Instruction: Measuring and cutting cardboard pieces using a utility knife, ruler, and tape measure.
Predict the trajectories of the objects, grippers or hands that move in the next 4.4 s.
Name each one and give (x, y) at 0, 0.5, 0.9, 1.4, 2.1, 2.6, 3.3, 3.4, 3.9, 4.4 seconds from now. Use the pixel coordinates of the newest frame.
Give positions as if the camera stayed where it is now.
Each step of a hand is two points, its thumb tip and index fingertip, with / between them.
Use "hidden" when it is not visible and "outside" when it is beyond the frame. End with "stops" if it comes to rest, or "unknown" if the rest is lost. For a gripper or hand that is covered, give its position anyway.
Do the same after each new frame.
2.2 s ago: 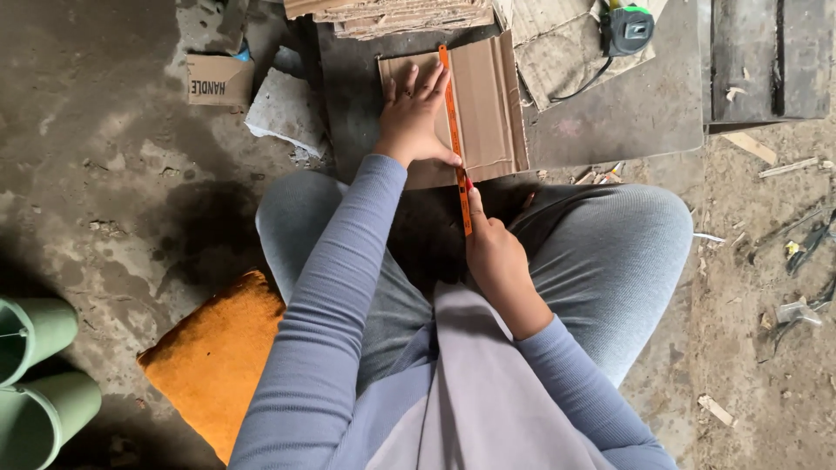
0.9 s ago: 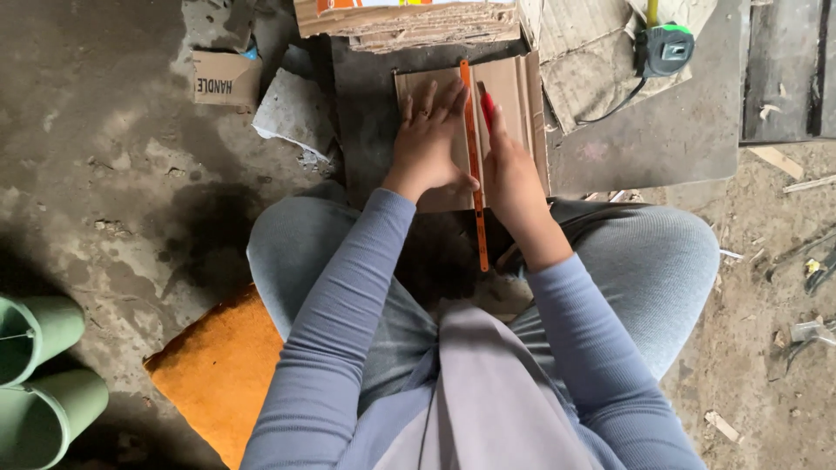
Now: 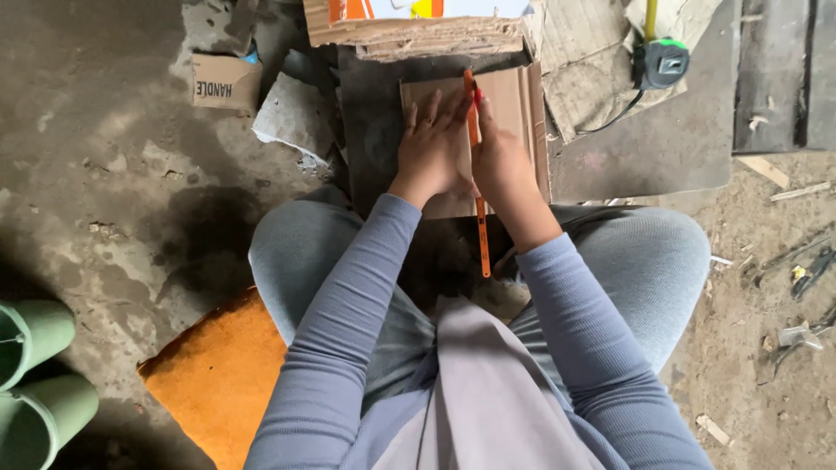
red utility knife: (478, 99) (483, 147) (487, 183) (493, 231) (556, 156) (592, 137) (575, 143) (573, 144) (571, 147) (569, 133)
left hand: (487, 195)/(469, 89) (478, 192)/(473, 96) (481, 189)/(473, 97) (482, 198)/(475, 97) (492, 199)/(481, 108) (489, 195)/(478, 104) (487, 196)/(485, 106) (490, 197)/(486, 108) (493, 188)/(488, 101) (491, 192)/(477, 105)
right hand: (487, 145)/(484, 93) (490, 193)/(491, 147) (496, 232)/(496, 186) (496, 278)/(497, 233) (535, 189)/(558, 187) (544, 166)/(569, 165) (544, 175)/(562, 175) (543, 176)/(562, 176) (545, 179)/(561, 173) (554, 167)/(572, 155)

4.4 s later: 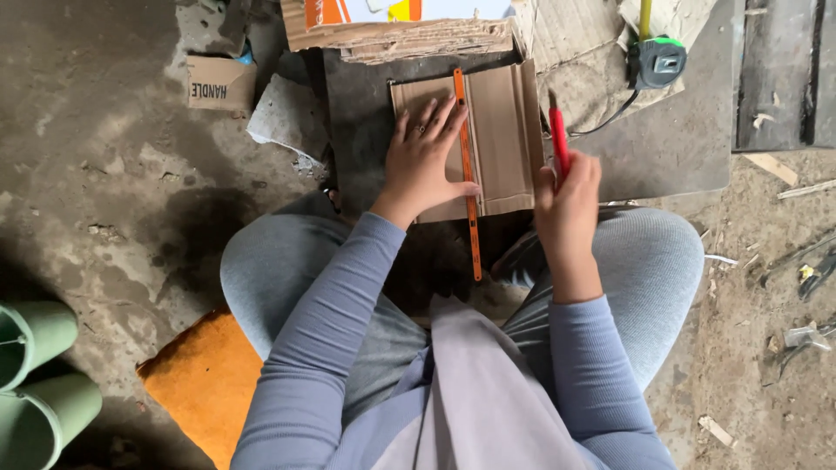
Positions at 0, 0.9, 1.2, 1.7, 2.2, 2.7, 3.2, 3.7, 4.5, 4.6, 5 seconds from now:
red utility knife: (559, 137) (470, 93) (470, 103) (470, 113) (471, 152) (484, 211) (533, 256) (485, 108) (470, 126) (472, 140) (482, 193)
left hand: (481, 197)/(466, 109) (472, 196)/(461, 107) (467, 210)/(466, 109) (475, 198)/(460, 106) stops
right hand: (544, 171)/(563, 159) (481, 142)/(478, 94) (478, 154)/(479, 110) (485, 160)/(477, 113) (485, 201)/(476, 152) (498, 261)/(491, 215) (546, 298)/(545, 250) (487, 155)/(493, 105) (461, 188)/(476, 129) (468, 196)/(477, 144) (488, 244)/(490, 198)

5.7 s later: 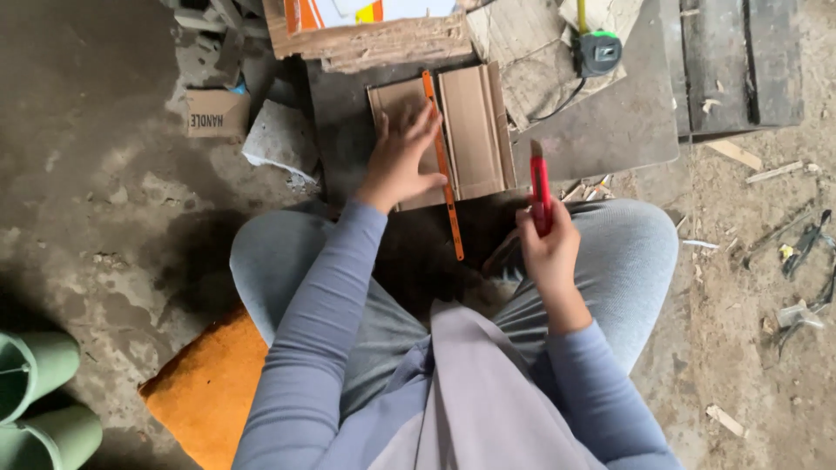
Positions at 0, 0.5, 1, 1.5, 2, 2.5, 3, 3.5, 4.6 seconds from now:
red utility knife: (539, 189) (527, 131) (590, 157) (478, 169) (464, 160) (452, 159) (472, 172) (589, 152) (744, 166)
orange hacksaw blade ruler: (443, 166) (442, 168) (426, 150) (373, 176) (389, 166) (398, 169) (397, 165) (425, 162) (446, 156)
brown creased cardboard piece: (477, 131) (473, 129) (508, 134) (408, 168) (398, 169) (403, 166) (411, 163) (495, 156) (671, 86)
green and black tape measure: (597, 54) (597, 54) (597, 54) (597, 54) (597, 54) (597, 54) (597, 54) (597, 54) (580, 33)
left hand: (446, 184)/(441, 115) (461, 235)/(477, 200) (435, 215)/(441, 184) (383, 228)/(371, 200) (422, 210)/(414, 181) (429, 211)/(424, 180) (426, 210)/(420, 179) (452, 211)/(461, 184) (597, 57)/(601, 43)
right hand: (520, 214)/(533, 198) (503, 161)/(514, 159) (538, 169)/(560, 182) (444, 190)/(459, 190) (434, 192)/(450, 187) (443, 188)/(460, 182) (458, 201)/(480, 204) (548, 181)/(566, 181) (688, 159)/(695, 174)

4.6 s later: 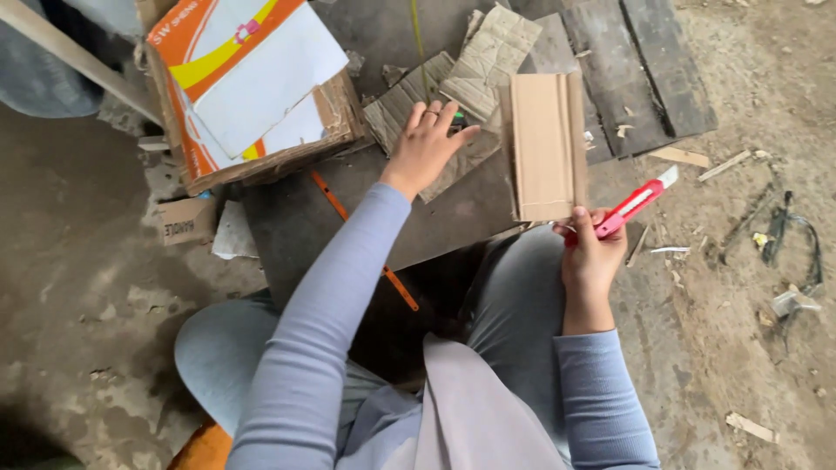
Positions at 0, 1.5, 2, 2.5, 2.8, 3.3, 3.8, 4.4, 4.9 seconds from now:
red utility knife: (630, 206) (608, 197) (579, 162) (555, 148) (581, 151) (398, 182) (383, 222) (374, 238) (383, 228)
orange hacksaw blade ruler: (364, 240) (364, 240) (364, 240) (362, 243) (338, 272) (327, 312) (353, 271) (352, 252) (350, 254)
brown creased cardboard piece: (546, 146) (519, 148) (510, 141) (510, 143) (508, 148) (366, 249) (338, 252) (320, 256) (294, 261)
green and black tape measure: (451, 120) (400, 120) (390, 135) stops
pale wrinkled cardboard scrap: (492, 60) (441, 51) (429, 111) stops
left hand: (471, 136)/(470, 125) (441, 91)/(409, 73) (390, 240)/(402, 237) (406, 294)/(412, 293) (359, 317)/(378, 314) (347, 382)/(361, 376) (384, 328)/(388, 321) (359, 265)/(334, 229) (358, 278)/(334, 221)
right hand: (581, 207)/(591, 219) (560, 201)/(571, 215) (544, 180)/(558, 188) (538, 181)/(557, 180) (561, 177)/(566, 170) (392, 211)/(397, 201) (372, 247)/(381, 237) (366, 265)/(375, 255) (377, 248)/(382, 248)

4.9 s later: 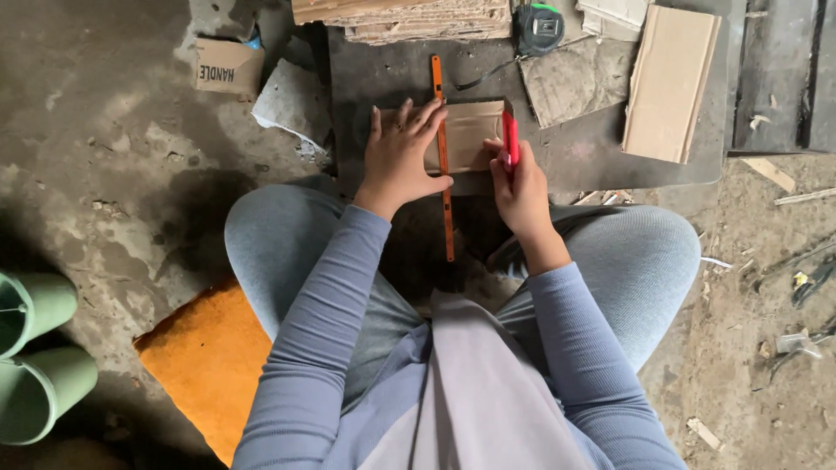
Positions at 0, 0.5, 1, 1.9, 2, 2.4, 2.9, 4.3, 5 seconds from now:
red utility knife: (511, 138) (531, 119) (468, 146) (490, 135) (490, 138) (483, 144) (491, 131) (468, 141) (460, 132)
left hand: (449, 187)/(445, 113) (456, 185)/(439, 110) (462, 188)/(443, 108) (463, 199)/(449, 121) (464, 198)/(450, 120) (466, 202)/(451, 123) (462, 199)/(453, 121) (465, 193)/(455, 109) (465, 187)/(453, 107)
right hand: (492, 160)/(502, 161) (513, 157)/(509, 147) (475, 200)/(479, 147) (501, 183)/(505, 138) (499, 187)/(504, 141) (487, 179)/(493, 132) (497, 164)/(503, 126) (474, 192)/(474, 139) (461, 187)/(469, 137)

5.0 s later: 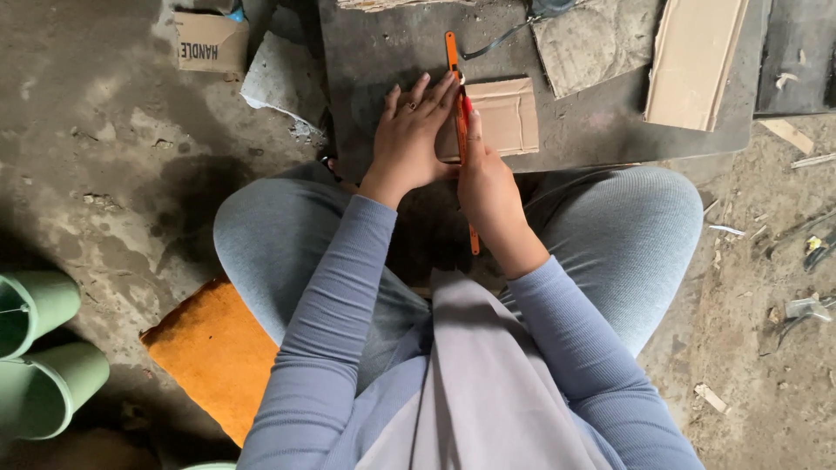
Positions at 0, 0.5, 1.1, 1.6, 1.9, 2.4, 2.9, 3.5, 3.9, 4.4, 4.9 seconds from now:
red utility knife: (466, 107) (471, 107) (469, 108) (464, 112) (466, 110) (468, 119) (469, 133) (468, 149) (471, 160) (472, 178) (509, 149)
right hand: (468, 168)/(476, 112) (484, 164)/(484, 102) (470, 166)/(478, 104) (460, 166)/(469, 119) (468, 165)/(474, 118) (461, 169)/(475, 128) (482, 195)/(476, 142) (487, 209)/(477, 156) (491, 220)/(479, 167) (487, 236)/(480, 184) (514, 195)/(504, 130)

